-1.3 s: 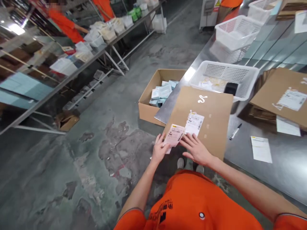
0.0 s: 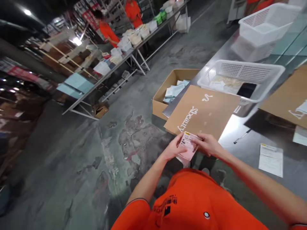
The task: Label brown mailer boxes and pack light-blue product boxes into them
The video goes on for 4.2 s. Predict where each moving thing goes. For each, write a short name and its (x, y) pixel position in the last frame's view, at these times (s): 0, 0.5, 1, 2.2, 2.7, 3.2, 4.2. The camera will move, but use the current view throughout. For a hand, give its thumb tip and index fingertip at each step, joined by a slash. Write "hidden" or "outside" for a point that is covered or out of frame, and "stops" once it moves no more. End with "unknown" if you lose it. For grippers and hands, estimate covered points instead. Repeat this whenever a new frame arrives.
flat brown mailer box: (202, 115) (202, 115) (202, 115) outside (269, 99) stops
strip of shipping labels: (188, 147) (178, 143) hidden (185, 140) (172, 136) (169, 146) (171, 139)
white shipping label: hidden (193, 121) (197, 117) outside hidden hidden (280, 99)
left hand: (190, 149)/(190, 138) (176, 136)/(179, 143) unknown
right hand: (190, 138)/(197, 144) (196, 115)/(201, 115) (182, 131)/(185, 120) outside (177, 128)/(178, 132) (170, 138)/(174, 138) (182, 129)/(185, 120)

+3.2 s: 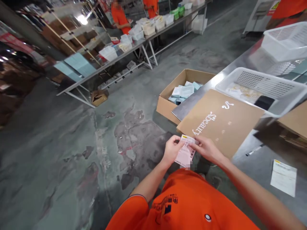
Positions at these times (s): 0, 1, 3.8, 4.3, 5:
strip of shipping labels: (185, 151) (183, 141) hidden hidden hidden
white shipping label: hidden (212, 129) outside stops
left hand: (186, 142)/(183, 140) (179, 138)/(181, 141) unknown
right hand: (189, 142)/(191, 143) (196, 133)/(200, 125) unknown

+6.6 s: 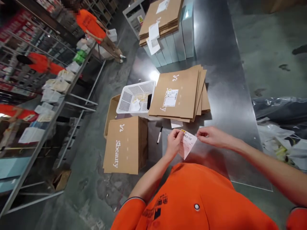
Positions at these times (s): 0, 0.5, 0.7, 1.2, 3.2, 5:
flat brown mailer box: (175, 95) (175, 95) (175, 95) (175, 95) (184, 93) (185, 80)
stack of flat brown mailer boxes: (183, 100) (183, 100) (183, 100) (183, 100) (178, 101) (148, 108)
strip of shipping labels: (176, 143) (176, 143) (176, 143) (176, 143) (176, 143) (168, 146)
white printed paper slip: (188, 143) (167, 140) (160, 136) (152, 131) (171, 111) (171, 111)
white shipping label: (171, 98) (171, 98) (171, 98) (171, 98) (175, 95) (181, 88)
left hand: (183, 131)/(183, 135) (171, 135)/(172, 143) (161, 129)/(164, 136) (150, 121)/(157, 129) (159, 111)/(157, 106) (170, 136)/(169, 138)
right hand: (199, 138)/(200, 141) (170, 137)/(174, 140) (167, 133)/(168, 136) (155, 129)/(156, 129) (202, 108)/(207, 104) (171, 145)/(169, 144)

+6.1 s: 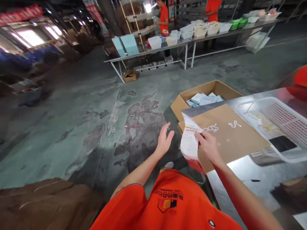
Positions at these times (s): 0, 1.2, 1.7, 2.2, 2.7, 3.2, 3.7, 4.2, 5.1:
strip of shipping labels: (190, 142) (207, 136) (201, 140) (205, 135) (207, 132) (209, 130) stops
black and white pen: (251, 181) (251, 181) (248, 185) (261, 182) (205, 148) (202, 149) (203, 150) stops
left hand: (172, 130)/(171, 124) (193, 149)/(193, 151) (191, 149)/(192, 141) (193, 145)/(196, 140) (193, 147)/(194, 139) stops
right hand: (195, 132)/(193, 135) (220, 127)/(220, 131) (249, 183)/(260, 188) (267, 177)/(272, 185) (200, 140)/(201, 139) (196, 141)/(195, 143) (196, 142)/(196, 144) stops

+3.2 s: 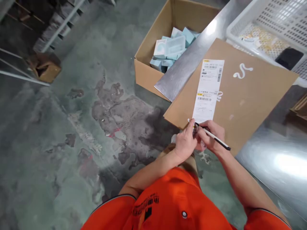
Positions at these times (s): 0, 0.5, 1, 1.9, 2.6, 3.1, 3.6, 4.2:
strip of shipping labels: (207, 97) (207, 96) (208, 96) (209, 93) (203, 113) (200, 130) (198, 140) (189, 167)
black and white pen: (213, 136) (215, 138) (218, 139) (219, 139) (292, 142) (280, 132) stops
left hand: (195, 133)/(194, 120) (195, 133)/(194, 119) (195, 134)/(194, 120) (196, 134)/(194, 120) (191, 139)/(188, 127) (201, 159)/(200, 146) (202, 149)/(198, 148) (188, 164)/(197, 158)
right hand: (199, 127)/(199, 130) (200, 128)/(200, 130) (204, 127)/(203, 129) (203, 127)/(203, 129) (281, 129)/(289, 128) (207, 133)/(210, 117) (200, 141)/(199, 139) (300, 126)/(279, 134)

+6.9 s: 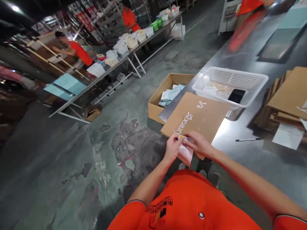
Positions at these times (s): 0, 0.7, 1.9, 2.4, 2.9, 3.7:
flat brown mailer box: (197, 121) (197, 121) (203, 129) (235, 116) (280, 97) (280, 97)
strip of shipping labels: (185, 151) (168, 150) (169, 141) (183, 152) (175, 150) (161, 140)
left hand: (185, 136)/(180, 139) (171, 141)/(170, 137) (170, 140)/(171, 142) (185, 150)/(181, 154) (180, 142)/(179, 139) (160, 138)/(161, 139)
right hand: (183, 142)/(183, 140) (168, 139)/(173, 146) (226, 147)/(225, 149) unknown

